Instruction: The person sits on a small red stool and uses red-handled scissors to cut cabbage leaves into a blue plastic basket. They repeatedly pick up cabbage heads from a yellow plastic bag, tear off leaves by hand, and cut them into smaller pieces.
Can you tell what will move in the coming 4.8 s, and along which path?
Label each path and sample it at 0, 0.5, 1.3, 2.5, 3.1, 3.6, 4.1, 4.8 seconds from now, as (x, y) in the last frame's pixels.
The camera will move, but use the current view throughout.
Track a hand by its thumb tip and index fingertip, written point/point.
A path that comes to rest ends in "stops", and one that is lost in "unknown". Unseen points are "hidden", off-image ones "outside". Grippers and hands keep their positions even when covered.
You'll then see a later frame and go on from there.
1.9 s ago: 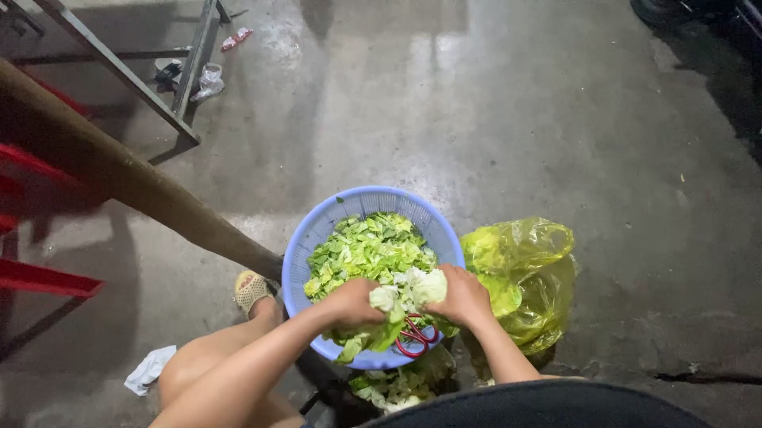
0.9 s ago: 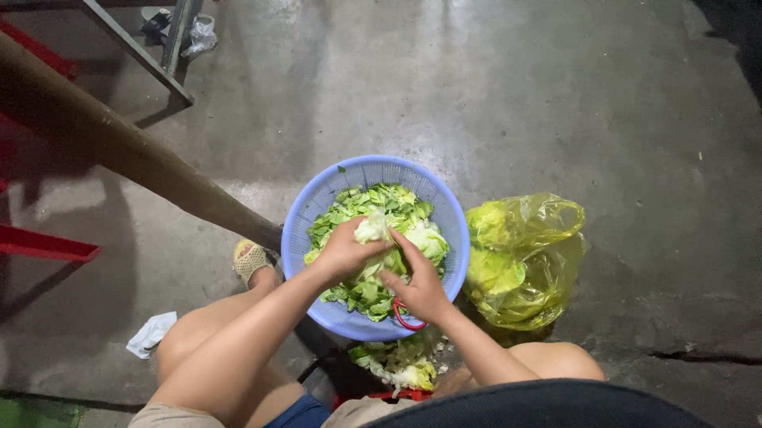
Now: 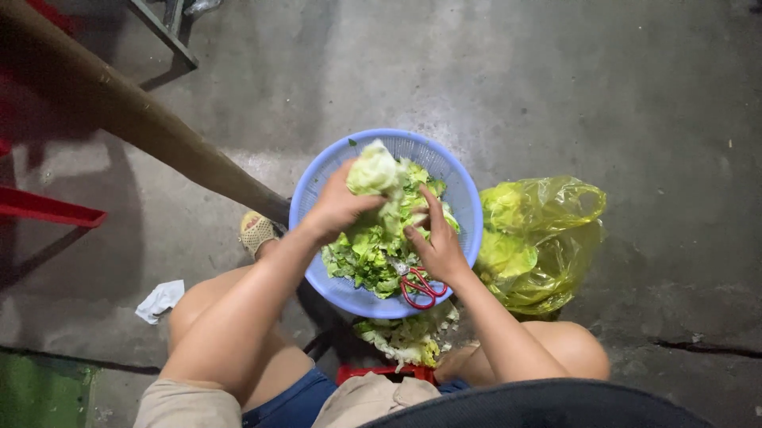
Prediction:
red-handled scissors: (416, 283) (412, 280) (416, 285) (411, 274) (414, 273) (412, 274) (413, 271) (410, 267)
bunch of pale green cabbage leaves: (375, 176) (341, 177) (348, 196) (374, 214) stops
left hand: (388, 204)/(373, 166) (357, 207)/(348, 174) (344, 220)/(352, 201) (366, 240)/(375, 227) (368, 241)/(379, 227) (369, 241)/(378, 229) (367, 239)/(376, 228) (372, 247)/(378, 228)
right hand: (402, 225)/(424, 188) (426, 285)/(430, 262) (405, 302)/(400, 267) (397, 299)/(403, 280) (394, 286)/(413, 285) (394, 283)/(413, 286) (403, 280)/(415, 282) (402, 287)/(405, 270)

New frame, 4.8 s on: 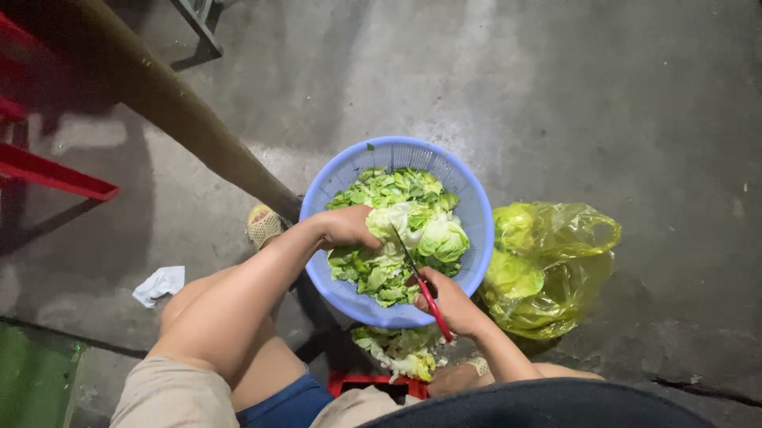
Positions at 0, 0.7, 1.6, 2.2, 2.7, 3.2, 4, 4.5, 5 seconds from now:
red-handled scissors: (419, 281) (422, 275) (413, 287) (414, 286) (412, 277) (414, 279) (409, 290) (410, 281) (444, 244)
bunch of pale green cabbage leaves: (385, 225) (373, 215) (375, 209) (382, 217) (379, 211) (373, 214) (379, 225) (372, 242) (407, 256)
left hand: (382, 255)/(389, 237) (369, 247)/(374, 227) (373, 236)/(391, 196) (375, 245)/(391, 181) (392, 252)/(387, 216) (375, 248)/(373, 231) (372, 266)/(374, 247) (371, 266)/(358, 250) (411, 285)/(411, 260)
right hand: (407, 299)/(412, 282) (410, 290)/(414, 296) (401, 325)/(403, 275) (410, 316)/(397, 279) (398, 292)/(409, 285) (399, 295)/(412, 300) (387, 320)/(397, 281) (399, 290)/(404, 303) (400, 276)/(414, 260)

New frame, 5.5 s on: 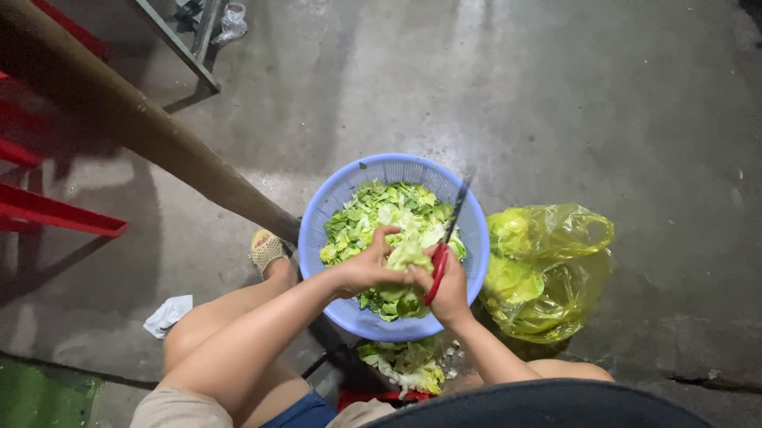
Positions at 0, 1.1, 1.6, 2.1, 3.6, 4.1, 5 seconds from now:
red-handled scissors: (444, 246) (413, 289) (405, 281) (404, 293) (402, 286) (405, 286) (405, 319)
bunch of pale green cabbage leaves: (407, 259) (370, 197) (388, 216) (369, 209) (383, 226) (379, 219) (375, 216)
left hand: (412, 283)/(398, 232) (351, 185)/(357, 178) (376, 219)/(383, 208) (363, 225)/(356, 209) (381, 236)/(387, 229) (372, 226)/(368, 214) (364, 217)/(363, 201)
right hand: (404, 267)/(421, 255) (399, 318)/(393, 287) (403, 288)/(390, 293) (393, 298)/(395, 311) (405, 293)/(384, 298) (395, 287)/(399, 313) (410, 337)/(429, 333)

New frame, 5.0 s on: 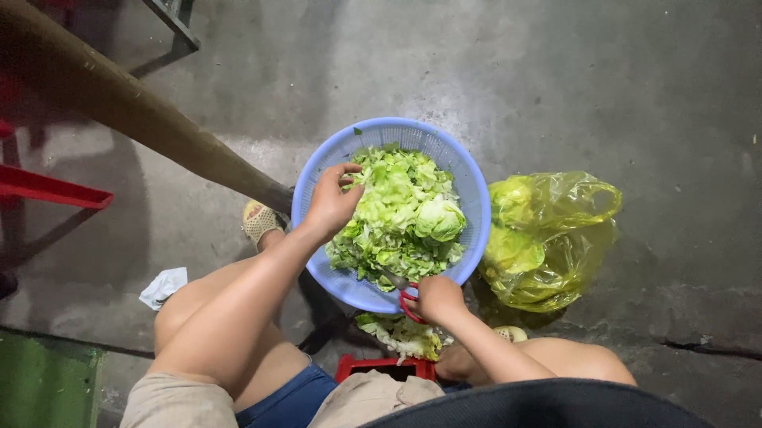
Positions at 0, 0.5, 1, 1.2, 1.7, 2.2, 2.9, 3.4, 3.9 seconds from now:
red-handled scissors: (402, 290) (431, 271) stops
cabbage head: (439, 220) (430, 217) (425, 220) (441, 218) (422, 223) (441, 200) (435, 214) (439, 222) (440, 235)
left hand: (360, 187)/(359, 169) (370, 183)/(372, 173) (364, 184)/(366, 173) (373, 203)/(372, 194) (438, 218)/(411, 197) (448, 207)/(407, 204) (416, 215)/(429, 211) (421, 242)/(416, 193) (443, 274)/(425, 223)
right hand: (408, 308)/(427, 303) (427, 249)/(444, 201) (430, 226)/(448, 203) (444, 214)/(473, 198) (472, 195)/(441, 200) (441, 230)/(454, 199) (464, 220)/(436, 222) (453, 235)/(463, 184) (438, 213)/(446, 204)

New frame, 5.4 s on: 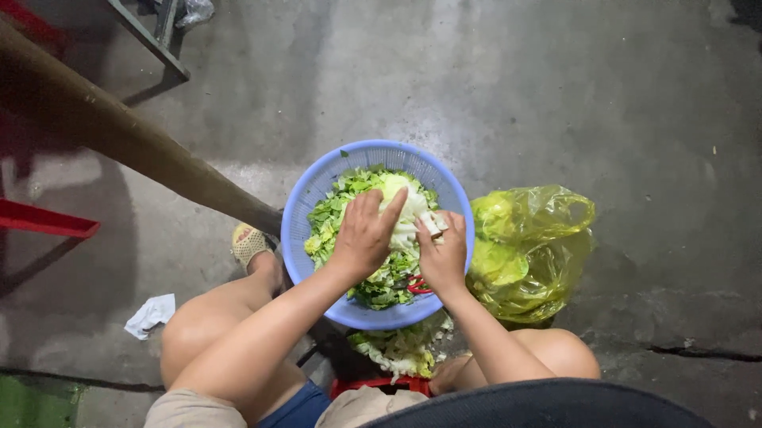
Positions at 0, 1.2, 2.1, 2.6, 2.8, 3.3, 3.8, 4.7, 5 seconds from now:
red-handled scissors: (418, 285) (418, 285) (418, 285) (418, 285) (418, 285) (418, 285) (414, 284) (405, 281) (382, 290)
cabbage head: (405, 209) (418, 190) (408, 191) (395, 196) (395, 196) (426, 194) (435, 231) stops
bunch of white-green cabbage leaves: hidden hidden hidden hidden hidden (369, 269) (360, 235) (353, 203) (354, 201)
left hand: (379, 223)/(403, 195) (418, 224)/(410, 204) (425, 250)/(407, 209) (425, 253)/(401, 212) (416, 252)/(397, 222) (369, 284)/(382, 260) (363, 255)/(368, 222) (330, 203)/(335, 195) (331, 189)/(335, 188)
right hand: (419, 222)/(426, 221) (428, 206)/(432, 208) (443, 204)/(417, 202) (429, 206)/(419, 238) (409, 227)/(410, 238) (438, 216)/(451, 210) (419, 280)/(421, 282) (398, 300)/(406, 310) (370, 325)/(367, 297)

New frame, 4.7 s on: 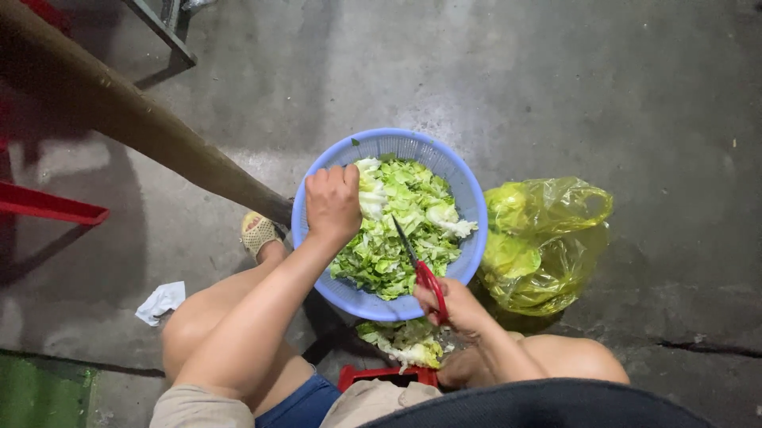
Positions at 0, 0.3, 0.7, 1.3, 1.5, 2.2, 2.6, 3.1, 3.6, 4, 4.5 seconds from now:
red-handled scissors: (420, 269) (398, 277) (406, 259) (405, 261) (403, 260) (438, 221) (454, 219) (431, 244) (396, 264) (402, 256) (403, 262)
bunch of white-green cabbage leaves: (368, 189) (370, 187) (387, 203) (376, 199) (381, 209) (408, 238) (409, 241) (372, 194) (373, 186) (384, 201) (368, 196)
left hand: (344, 189)/(350, 181) (346, 175)/(350, 174) (369, 190)/(373, 188) (356, 195)/(360, 191) (362, 205)/(370, 197) (410, 254)/(414, 208) (408, 283)/(408, 199) (378, 213)/(367, 193) (348, 204)/(355, 186) (358, 199)/(368, 180) (368, 211)/(354, 196)
right hand: (414, 288)/(421, 298) (386, 313)/(381, 285) (393, 269)/(382, 274) (392, 270)/(395, 292) (384, 275)/(390, 288) (401, 253)/(415, 225) (403, 252)/(416, 221) (398, 276)/(409, 237) (381, 285)/(379, 271) (398, 258)/(383, 278) (391, 266)/(396, 291)

